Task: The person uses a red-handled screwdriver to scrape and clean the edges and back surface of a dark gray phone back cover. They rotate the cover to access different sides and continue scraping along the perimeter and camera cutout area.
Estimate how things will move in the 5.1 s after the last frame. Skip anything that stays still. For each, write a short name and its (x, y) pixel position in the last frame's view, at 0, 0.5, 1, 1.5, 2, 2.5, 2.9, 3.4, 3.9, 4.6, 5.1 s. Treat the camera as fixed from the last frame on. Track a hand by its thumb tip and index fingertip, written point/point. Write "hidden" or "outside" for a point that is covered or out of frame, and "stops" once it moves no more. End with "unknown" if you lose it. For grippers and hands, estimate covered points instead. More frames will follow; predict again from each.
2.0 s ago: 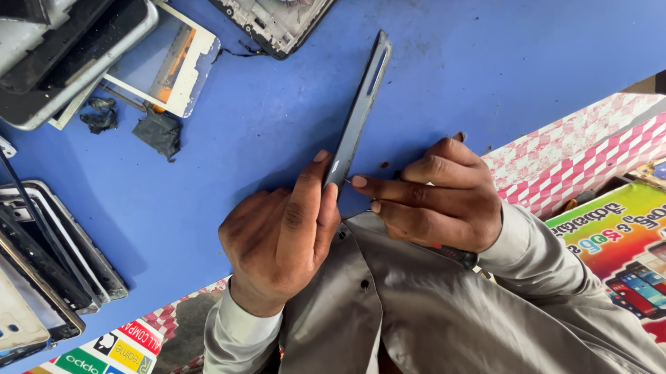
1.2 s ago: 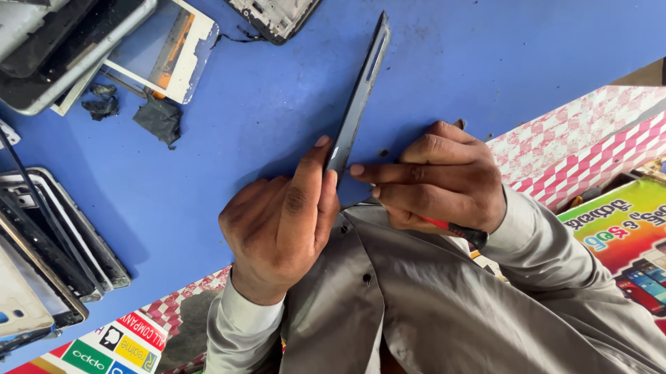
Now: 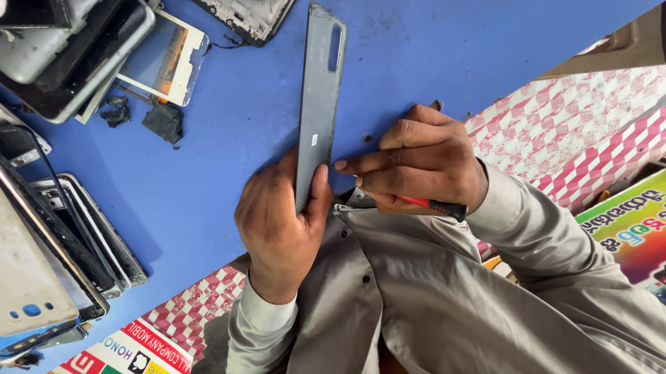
red-handled screwdriver: (408, 199) (407, 197) (407, 194) (404, 194) (402, 194) (402, 193) (400, 188) stops
right hand: (370, 157)/(370, 176) (369, 156)/(367, 176) (372, 156)/(372, 174) (371, 155)/(369, 173) (372, 155)/(368, 173) (368, 156)/(366, 172) (365, 150)/(365, 165) (359, 154)/(361, 166) (354, 151)/(358, 162) stops

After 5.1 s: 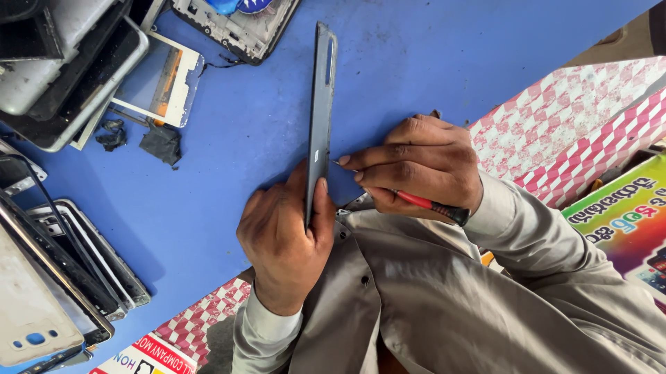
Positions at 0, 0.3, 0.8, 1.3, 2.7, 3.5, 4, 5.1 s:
dark gray phone back cover: (321, 122) (321, 122) (318, 120) (320, 123) (320, 126) (317, 122) (314, 122) (307, 121)
red-handled screwdriver: (409, 197) (407, 197) (402, 194) (403, 195) (402, 190) (399, 195) stops
right hand: (364, 166)/(367, 177) (362, 165)/(365, 176) (362, 162)/(364, 174) (363, 161)/(366, 174) (360, 163)/(362, 164) (359, 171)/(364, 173) stops

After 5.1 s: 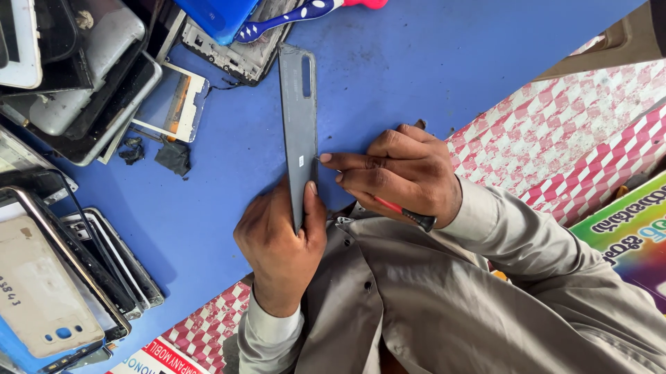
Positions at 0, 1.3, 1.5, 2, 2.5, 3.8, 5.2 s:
dark gray phone back cover: (300, 133) (302, 133) (302, 133) (306, 133) (307, 135) (312, 146) (310, 147)
left hand: (308, 182)/(296, 176) (308, 183)/(299, 177) (308, 184)/(300, 178) (309, 184)/(301, 180) (310, 186)/(302, 182) (312, 196)/(305, 194) (314, 198)/(306, 194)
right hand: (347, 174)/(350, 175) (351, 165)/(341, 167) (347, 174)/(351, 178) (346, 174)/(350, 180) (350, 181)/(352, 185) (353, 192)/(355, 194) (353, 191)/(355, 196)

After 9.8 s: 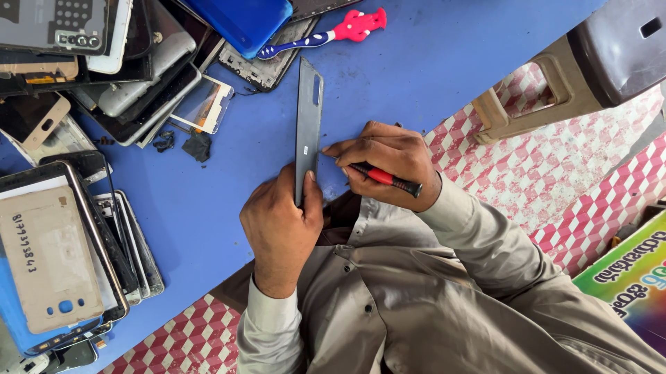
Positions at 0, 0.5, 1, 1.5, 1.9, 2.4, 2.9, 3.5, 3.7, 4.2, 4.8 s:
dark gray phone back cover: (308, 130) (309, 130) (309, 129) (309, 130) (308, 129) (308, 131) (308, 137) (305, 142) (304, 143) (303, 148) (295, 148)
red-handled screwdriver: (375, 173) (377, 175) (376, 172) (376, 175) (377, 177) (373, 182) (383, 191) (388, 193) (387, 196) (388, 190) (370, 187)
left hand: (308, 173)/(302, 173) (308, 173)/(304, 174) (310, 173)/(303, 173) (308, 173)/(304, 174) (307, 173)/(303, 173) (308, 175)/(303, 173) (307, 179)/(303, 182) (308, 185)/(303, 197) (307, 186)/(304, 196) (306, 191)/(300, 196) (297, 189)/(296, 196)
right hand: (345, 166)/(346, 160) (344, 165)/(345, 161) (345, 165)/(346, 159) (344, 167)/(345, 163) (346, 168)/(346, 166) (346, 170)/(346, 168) (352, 182)/(354, 186) (354, 183)/(358, 180) (354, 177)/(358, 178) (351, 176)/(355, 174) (340, 171)/(340, 168)

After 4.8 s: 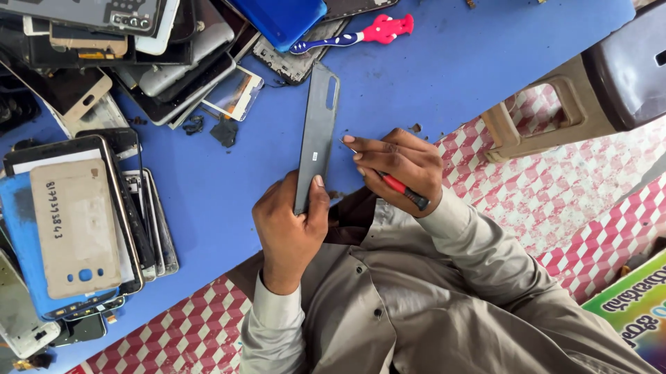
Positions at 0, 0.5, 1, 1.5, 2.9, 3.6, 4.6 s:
dark gray phone back cover: (317, 136) (225, 138) (217, 140) (221, 142) (242, 134) (289, 131) (343, 141)
red-handled screwdriver: (388, 179) (435, 162) (403, 211) (374, 211) (385, 180) hidden (404, 204)
left hand: (317, 176)/(314, 183) (254, 182)/(255, 176) (246, 186)/(255, 191) (248, 185)/(249, 184) (269, 175)/(276, 169) (283, 176)/(293, 167) (331, 176)/(323, 170)
right hand: (359, 163)/(360, 157) (412, 175)/(403, 144) (382, 206)/(381, 194) (359, 205)/(353, 193) (398, 206)/(387, 189) (434, 166)/(422, 167) (378, 198)/(377, 185)

